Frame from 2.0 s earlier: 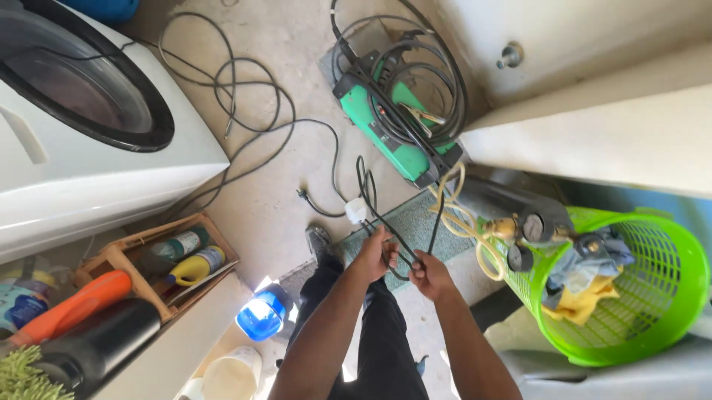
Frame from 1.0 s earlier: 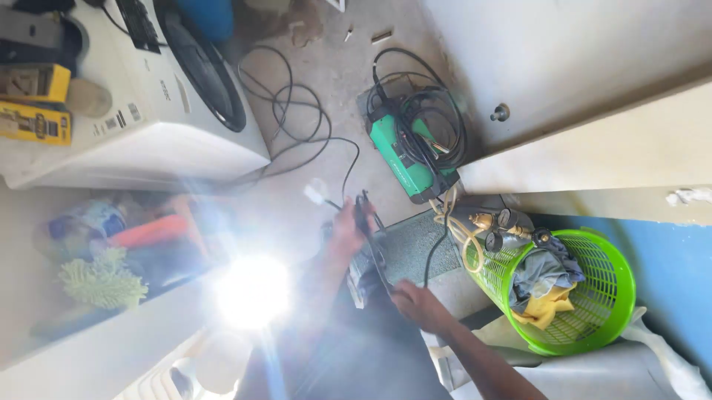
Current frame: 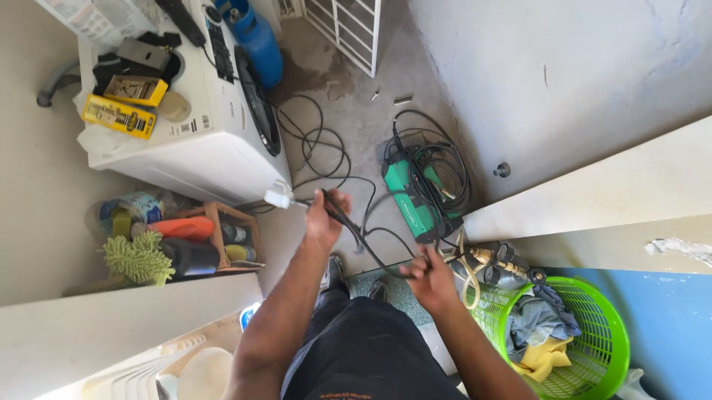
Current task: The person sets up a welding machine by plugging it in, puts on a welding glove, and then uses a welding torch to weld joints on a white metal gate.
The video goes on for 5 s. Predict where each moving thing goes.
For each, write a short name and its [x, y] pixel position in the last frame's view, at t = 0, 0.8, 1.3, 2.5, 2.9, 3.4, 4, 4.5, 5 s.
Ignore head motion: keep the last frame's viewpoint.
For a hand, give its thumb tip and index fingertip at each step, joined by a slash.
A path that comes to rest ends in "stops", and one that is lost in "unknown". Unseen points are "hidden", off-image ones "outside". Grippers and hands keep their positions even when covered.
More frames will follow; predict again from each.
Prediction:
white extension cord socket: [278, 196] [330, 226] [329, 220] [331, 215] [316, 240] [357, 252] [414, 254] [426, 247] [427, 250]
black welder power plug and cord: [362, 239] [387, 197] [372, 219] [337, 227] [337, 246] [376, 254] [428, 248] [440, 241] [441, 243]
left hand: [319, 192]/[338, 193] [339, 236]/[331, 203] [302, 202]/[315, 196] [307, 194]/[317, 207] [319, 241]/[342, 224] [373, 249]/[378, 241] [438, 243]/[431, 237] [454, 238]/[444, 231] [455, 238]/[444, 233]
right hand: [428, 251]/[420, 253] [380, 216]/[371, 212] [354, 226]/[348, 236] [320, 234]/[340, 227] [325, 249]/[348, 236] [471, 284]/[483, 283] [526, 261]/[529, 280] [525, 278]/[533, 268] [519, 267]/[530, 275]

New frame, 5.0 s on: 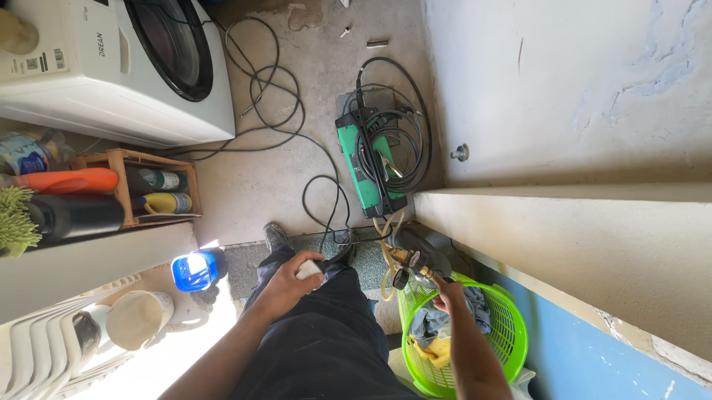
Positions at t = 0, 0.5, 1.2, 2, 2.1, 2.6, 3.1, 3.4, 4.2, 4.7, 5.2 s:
white extension cord socket: [308, 270] [303, 262] [251, 233] [250, 209] [250, 207] [290, 161] [290, 161] [290, 161] [290, 161] hidden hidden
black welder power plug and cord: [327, 264] [319, 256] [259, 211] [259, 218] [259, 205] [297, 158] [297, 158] [297, 158] [297, 158] hidden hidden
brass ground clamp with cable: [393, 169] [393, 169] [393, 169] [393, 169] [386, 166] [393, 170] [397, 179] [413, 145] [332, 96] [220, 18] [255, 110]
left hand: [324, 277]/[324, 261] [315, 272]/[315, 254] [235, 221]/[229, 195] [264, 202]/[267, 190] [273, 209]/[275, 202] [344, 179]/[347, 182] [383, 168]/[383, 168] [417, 157]/[411, 151] [258, 71]/[272, 113] outside/[205, 14] outside
right hand: [436, 278]/[448, 285] [441, 271]/[447, 290] [425, 272]/[449, 257] [385, 174]/[394, 174] [387, 164]/[397, 163] [388, 161]/[400, 162] [399, 161]/[411, 166] [415, 117]/[412, 116] [304, 24]/[285, 23] outside [204, 46]/[214, 51]

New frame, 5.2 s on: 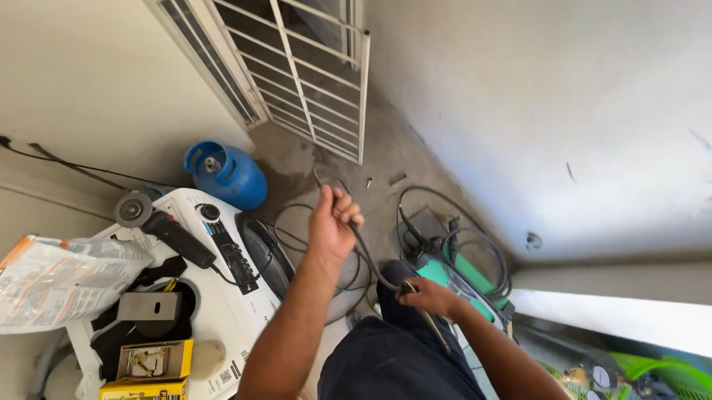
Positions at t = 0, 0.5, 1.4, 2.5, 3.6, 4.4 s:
brass ground clamp with cable: [428, 317] [402, 241] [355, 110] [338, 106] [341, 50] [339, 48]
left hand: [323, 188]/[337, 196] [360, 120]/[380, 134] [336, 48]/[347, 57] [326, 45]/[329, 57] [321, 32]/[324, 43] [322, 32]/[325, 43]
right hand: [399, 298]/[400, 295] [372, 206]/[372, 192] [342, 97]/[347, 99] [345, 111]/[339, 98] [331, 59]/[343, 73] [331, 46]/[340, 66]

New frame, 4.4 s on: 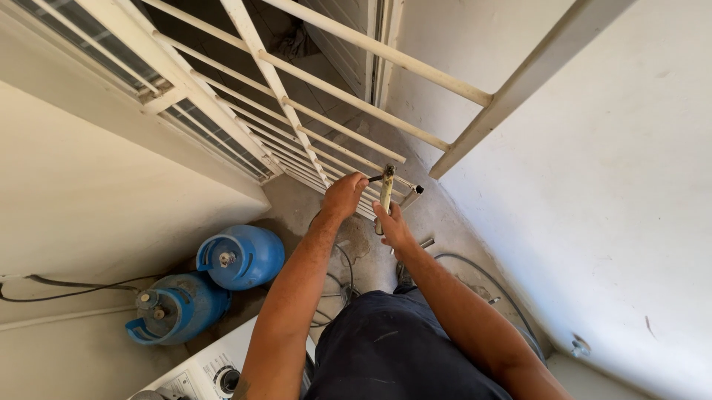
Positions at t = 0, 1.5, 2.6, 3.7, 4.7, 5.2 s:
brass ground clamp with cable: [386, 194] [382, 209] stops
black welding torch with hose: [488, 320] [488, 320] [488, 320] [385, 355] [263, 336] [151, 225]
left hand: [366, 179]/[368, 183] outside outside outside outside outside/[103, 351]
right hand: [378, 202]/[384, 207] outside [477, 344]/[503, 343] outside/[582, 399] outside outside/[468, 399]

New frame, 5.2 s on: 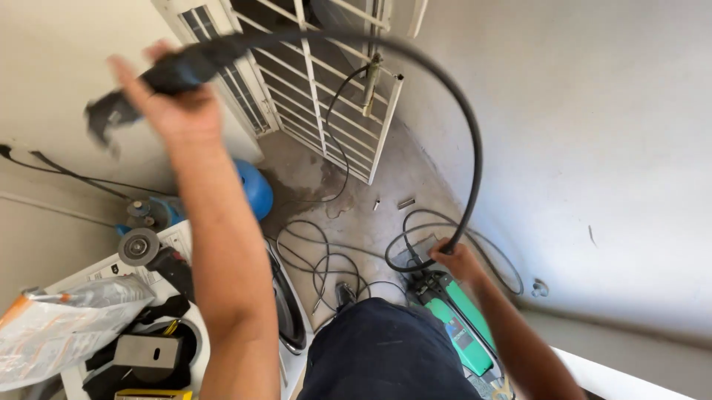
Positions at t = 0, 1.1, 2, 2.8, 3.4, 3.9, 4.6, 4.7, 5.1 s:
black welding torch with hose: [172, 72] [458, 185] [372, 223] [413, 228] [432, 141] [432, 116] [408, 108] [407, 104] [421, 129]
grey metal lock box: [147, 352] [147, 352] [142, 338] [341, 234] [422, 111] [412, 72] [400, 55] stops
left hand: [123, 64]/[153, 60] [387, 228]/[386, 224] [170, 323]/[116, 354] [337, 229]/[337, 219] [408, 99]/[403, 82] [401, 65]/[405, 34] [398, 48]/[400, 36] [404, 48]/[403, 36] [397, 60]/[398, 47]
right hand: [434, 254]/[433, 251] [413, 207]/[414, 212] [301, 310]/[301, 309] [372, 256]/[372, 239] [428, 124]/[434, 122] [416, 87]/[424, 85] [404, 76]/[410, 71] [404, 76]/[409, 69] [420, 103]/[421, 95]

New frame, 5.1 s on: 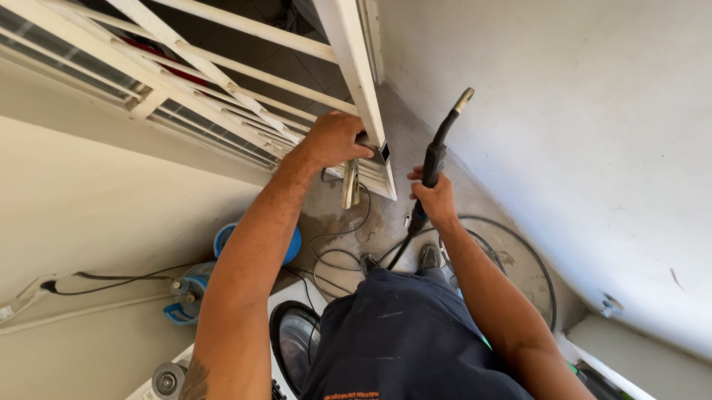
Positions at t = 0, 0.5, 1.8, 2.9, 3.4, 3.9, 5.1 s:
black welding torch with hose: [435, 159] [439, 174] [439, 211] [437, 219] stops
grey metal lock box: [374, 150] [381, 148] [382, 150] [387, 148] stops
right hand: [414, 187]/[414, 171] [420, 205]/[420, 186] [427, 227]/[430, 215] [425, 230]/[430, 230] [434, 223]/[422, 235] [436, 216]/[425, 234] [438, 216]/[427, 231]

